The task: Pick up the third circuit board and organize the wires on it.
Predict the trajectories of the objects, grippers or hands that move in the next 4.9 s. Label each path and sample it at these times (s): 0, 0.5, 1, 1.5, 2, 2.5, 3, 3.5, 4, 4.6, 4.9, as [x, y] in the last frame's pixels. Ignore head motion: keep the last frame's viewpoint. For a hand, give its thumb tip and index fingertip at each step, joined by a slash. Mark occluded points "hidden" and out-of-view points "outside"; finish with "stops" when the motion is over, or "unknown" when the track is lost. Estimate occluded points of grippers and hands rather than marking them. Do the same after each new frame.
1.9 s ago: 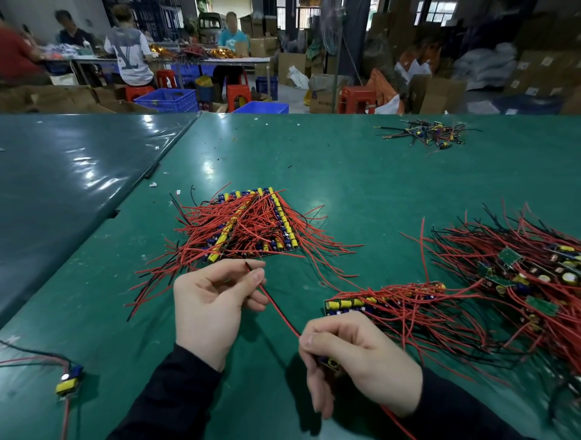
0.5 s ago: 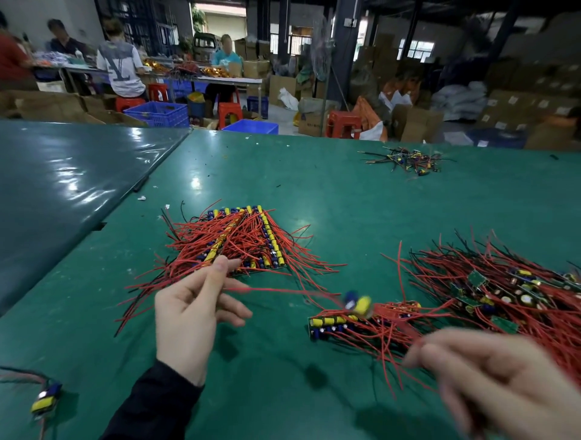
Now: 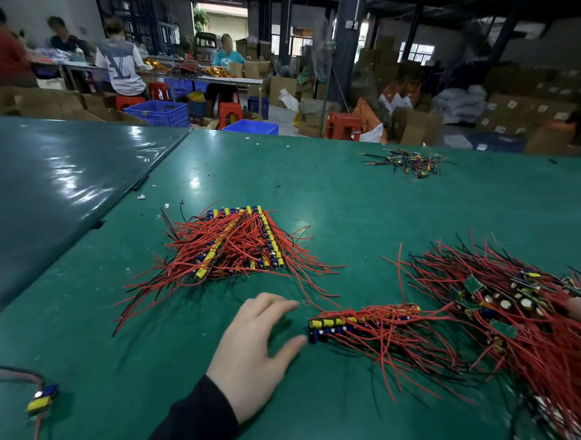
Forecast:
small circuit board with red and black wires: [315, 328] [307, 326] [290, 320] [294, 326] [286, 323] [254, 283] [267, 305] [287, 328] [297, 330] [291, 332] [292, 338]
small circuit board with red and black wires: [328, 327] [321, 324] [305, 318] [308, 329] [309, 325] [318, 320] stops
strip of joined circuit boards with red wires: [366, 318] [355, 319] [334, 320] [338, 338] [346, 327] [369, 323] stops

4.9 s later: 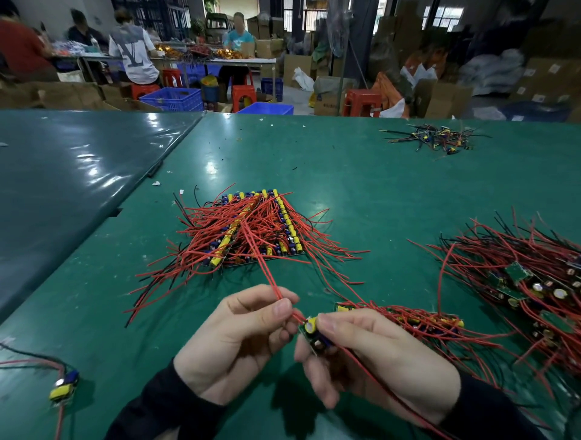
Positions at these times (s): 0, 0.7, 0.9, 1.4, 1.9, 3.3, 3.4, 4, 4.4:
small circuit board with red and black wires: [315, 334] [309, 333] [321, 356] [330, 357] [324, 368] [328, 388] [330, 386] [316, 375] [333, 357]
left hand: [296, 338]/[295, 309] [311, 314]/[305, 311] [318, 331]/[313, 315] [322, 337]/[316, 316] [309, 317]/[304, 311] [245, 265]/[256, 278] [241, 264]/[254, 276] [220, 249]/[227, 259] [299, 316]/[303, 281]
right hand: [310, 313]/[290, 352] [300, 332]/[304, 364] [304, 332]/[291, 349] [308, 336]/[306, 365] [304, 346]/[303, 380] [297, 365]/[303, 401] [300, 361]/[307, 396] [288, 354]/[280, 375] [312, 335]/[311, 368]

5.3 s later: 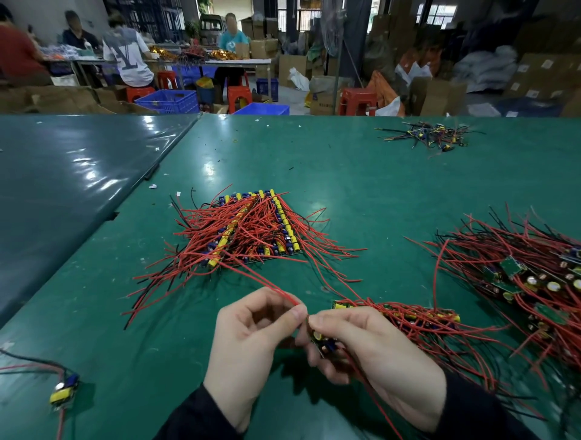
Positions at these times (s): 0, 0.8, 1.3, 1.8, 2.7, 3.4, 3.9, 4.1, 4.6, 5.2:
small circuit board with red and black wires: [325, 343] [325, 316] [351, 283] [360, 277] [310, 315] [315, 329] [321, 331] [317, 335] [316, 327] [322, 333]
left hand: [315, 315]/[306, 315] [292, 299]/[299, 299] [275, 365]/[303, 356] [301, 334]/[335, 320] [312, 310]/[309, 306] [313, 314]/[296, 287] [318, 320]/[313, 315] [314, 321]/[310, 321] [309, 322]/[321, 300] [323, 327]/[316, 312]
right hand: [305, 323]/[297, 349] [302, 331]/[299, 320] [343, 298]/[343, 276] [344, 286]/[354, 281] [300, 334]/[295, 318] [301, 342]/[313, 334] [304, 340]/[322, 337] [301, 346]/[323, 342] [304, 345]/[311, 343] [310, 348]/[305, 339]

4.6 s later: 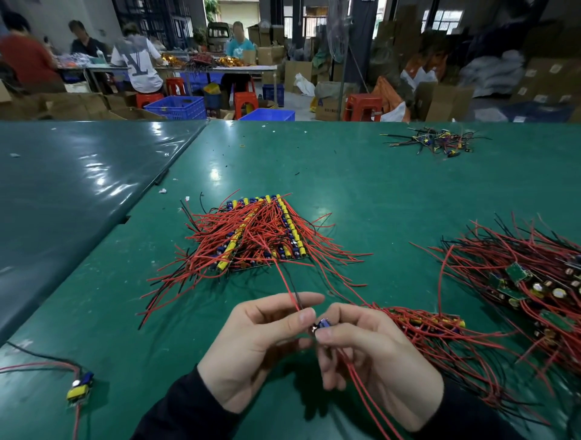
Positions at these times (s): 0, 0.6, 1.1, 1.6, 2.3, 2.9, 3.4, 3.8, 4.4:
small circuit board with red and black wires: [322, 329] [327, 336] [323, 333] [336, 351] [333, 364] [334, 361] [325, 374] [326, 372] [346, 339]
left hand: [315, 324]/[327, 304] [329, 330]/[322, 315] [316, 322]/[316, 310] [322, 338]/[316, 327] [316, 323]/[309, 325] [288, 293]/[304, 304] [269, 288]/[284, 290] [260, 275]/[275, 279] [267, 277]/[264, 303]
right hand: [311, 347]/[317, 345] [317, 350]/[311, 341] [308, 346]/[324, 338] [324, 338]/[318, 363] [306, 329]/[308, 356] [308, 334]/[322, 363] [304, 346]/[317, 380] [305, 347]/[319, 375] [318, 326]/[326, 347]

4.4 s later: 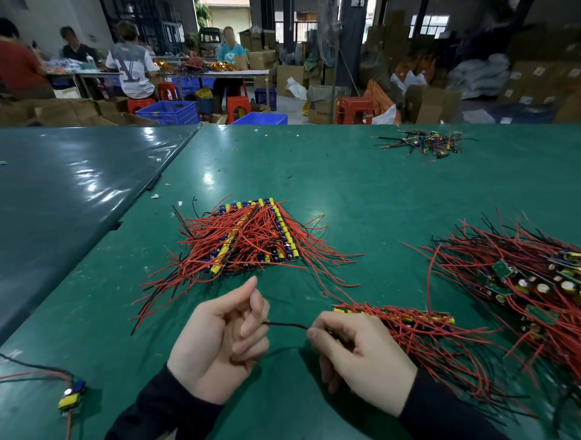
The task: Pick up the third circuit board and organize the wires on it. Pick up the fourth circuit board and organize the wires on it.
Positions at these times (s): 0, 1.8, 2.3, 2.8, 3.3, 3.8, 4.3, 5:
small circuit board with red and black wires: [338, 339] hidden [561, 251] stops
small circuit board with red and black wires: [340, 312] [340, 312] [340, 312] [317, 314] [296, 315] [306, 327] [292, 316] [287, 303]
strip of joined circuit boards with red wires: [394, 316] [394, 316] [394, 316] [368, 316] [340, 316] [351, 330] [366, 327] [388, 319]

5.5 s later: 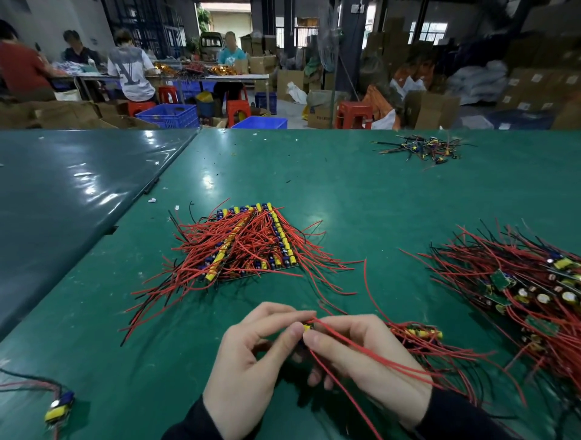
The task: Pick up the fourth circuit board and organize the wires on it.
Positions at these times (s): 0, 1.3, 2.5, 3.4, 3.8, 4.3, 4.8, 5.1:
small circuit board with red and black wires: [307, 330] [303, 360] [314, 382] [319, 392] [314, 374] [313, 389] stops
left hand: [303, 326]/[320, 316] [304, 344]/[304, 338] [312, 355]/[317, 342] [313, 369]/[298, 350] [309, 343]/[308, 333] [304, 352]/[313, 349] [287, 336]/[296, 341] [289, 336]/[307, 334]
right hand: [292, 337]/[291, 351] [299, 353]/[285, 370] [291, 345]/[277, 369] [297, 351]/[294, 377] [299, 344]/[295, 365] [295, 358]/[296, 386] [285, 363]/[291, 380] [285, 370]/[289, 379]

